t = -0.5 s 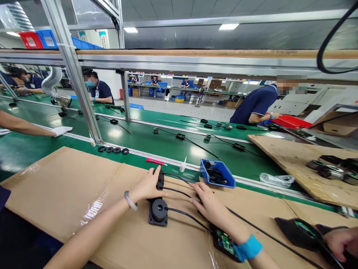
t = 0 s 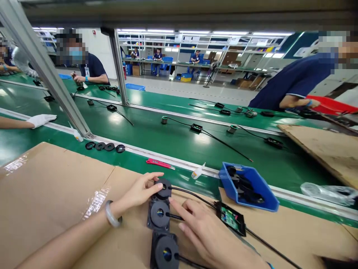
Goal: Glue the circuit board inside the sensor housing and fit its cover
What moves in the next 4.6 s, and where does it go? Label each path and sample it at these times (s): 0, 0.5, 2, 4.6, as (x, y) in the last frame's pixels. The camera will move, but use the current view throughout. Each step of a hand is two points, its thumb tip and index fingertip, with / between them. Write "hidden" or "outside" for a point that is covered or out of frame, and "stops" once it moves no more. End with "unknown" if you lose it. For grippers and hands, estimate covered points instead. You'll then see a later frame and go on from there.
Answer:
black sensor housing with cable and open circuit box: (163, 189) (163, 189) (162, 191) (9, 186)
black sensor housing with cable and plain dark box: (159, 214) (159, 214) (159, 214) (31, 185)
black sensor housing with cable and open circuit box: (165, 252) (165, 252) (165, 252) (101, 261)
left hand: (162, 185)/(164, 175) (165, 190)/(168, 179) (154, 235)/(172, 184) (112, 263)/(119, 234)
right hand: (182, 223)/(168, 201) (169, 224)/(168, 192) (252, 248)/(243, 223) unknown

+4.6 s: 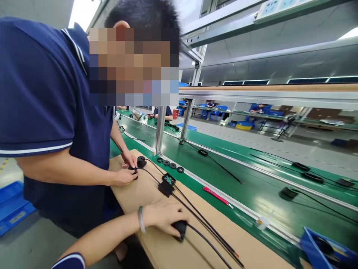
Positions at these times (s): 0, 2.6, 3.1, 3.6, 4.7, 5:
black sensor housing with cable and open circuit box: (179, 228) hidden (131, 173) stops
black sensor housing with green circuit board and cable: hidden outside (227, 220) (222, 237) (229, 240) (230, 246)
small white glue bottle: (263, 222) (263, 222) (263, 222) (263, 222) outside outside
left hand: (180, 240)/(187, 223) outside (236, 220)/(224, 212) (233, 232)/(232, 237) outside/(242, 240) outside/(243, 243)

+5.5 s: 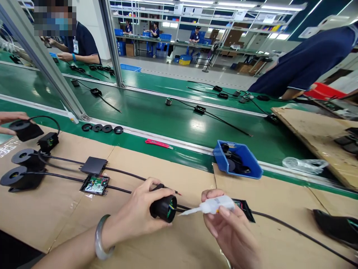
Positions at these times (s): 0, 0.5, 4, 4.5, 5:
black sensor housing with green circuit board and cable: (163, 205) (164, 207) (173, 219) (172, 215) (172, 215)
small white glue bottle: (214, 205) (209, 223) hidden (272, 229) (213, 257)
left hand: (168, 226)/(177, 196) (161, 215)/(177, 198) (188, 258)/(178, 214) (186, 248)/(172, 204) (187, 248)/(173, 211)
right hand: (219, 204)/(208, 198) (202, 225)/(200, 216) unknown

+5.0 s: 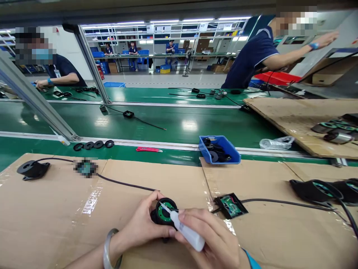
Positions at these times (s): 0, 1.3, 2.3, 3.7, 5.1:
black sensor housing with green circuit board and cable: (165, 212) (160, 224) (164, 224) (168, 218) (168, 220)
small white glue bottle: (186, 229) (179, 147) (176, 147) stops
round black sensor cover: hidden hidden (215, 158) (165, 216) (167, 218)
left hand: (180, 237)/(167, 208) (163, 240)/(165, 211) (153, 214)/(157, 198) (168, 233)/(172, 226) (173, 232)/(175, 225)
right hand: (184, 230)/(177, 220) (174, 144)/(175, 144) (220, 157)/(220, 162) (193, 223)/(191, 226) (179, 228)/(182, 219)

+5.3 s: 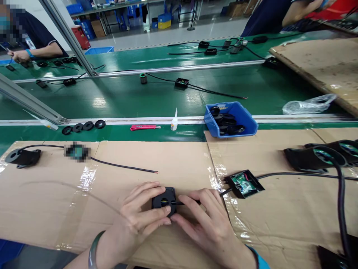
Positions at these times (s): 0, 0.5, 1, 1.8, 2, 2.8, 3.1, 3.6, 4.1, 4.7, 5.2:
black sensor housing with green circuit board and cable: (164, 203) (166, 202) (168, 202) (166, 203) (164, 202) (162, 205) (164, 203) (174, 212) (177, 214) (176, 201) (176, 199)
round black sensor cover: (163, 201) (164, 201) (166, 202) (163, 203) (161, 202) (158, 206) (161, 203) (173, 211) (177, 213) (176, 203) (174, 201)
left hand: (167, 216)/(170, 210) (167, 213)/(170, 210) (169, 210)/(174, 212) (167, 210)/(167, 218) (162, 209)/(164, 219) (164, 211)/(170, 212) (166, 211)/(170, 209) (177, 209)/(177, 181) (182, 207)/(186, 188) (188, 195)/(188, 191) (178, 224)/(181, 210)
right hand: (176, 209)/(179, 200) (184, 210)/(180, 199) (182, 213)/(181, 197) (188, 220)/(176, 219) (185, 221)/(170, 214) (192, 230)/(181, 225) (182, 222)/(174, 202) (182, 215)/(177, 189) (185, 214)/(177, 190) (184, 201)/(174, 184) (183, 200)/(173, 185)

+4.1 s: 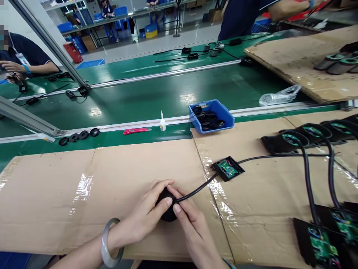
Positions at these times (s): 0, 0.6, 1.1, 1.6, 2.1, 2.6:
black sensor housing with green circuit board and cable: (167, 205) (164, 193) stops
round black sensor cover: (167, 204) (164, 195) stops
left hand: (171, 198)/(175, 182) (172, 185)/(176, 183) (168, 213)/(168, 200) (170, 213)/(168, 209) (166, 203)/(169, 208) (141, 201)/(151, 199)
right hand: (173, 203)/(167, 184) (171, 191)/(164, 180) (170, 191)/(164, 180) (189, 206)/(176, 196) (187, 207)/(165, 201) (181, 199)/(181, 204)

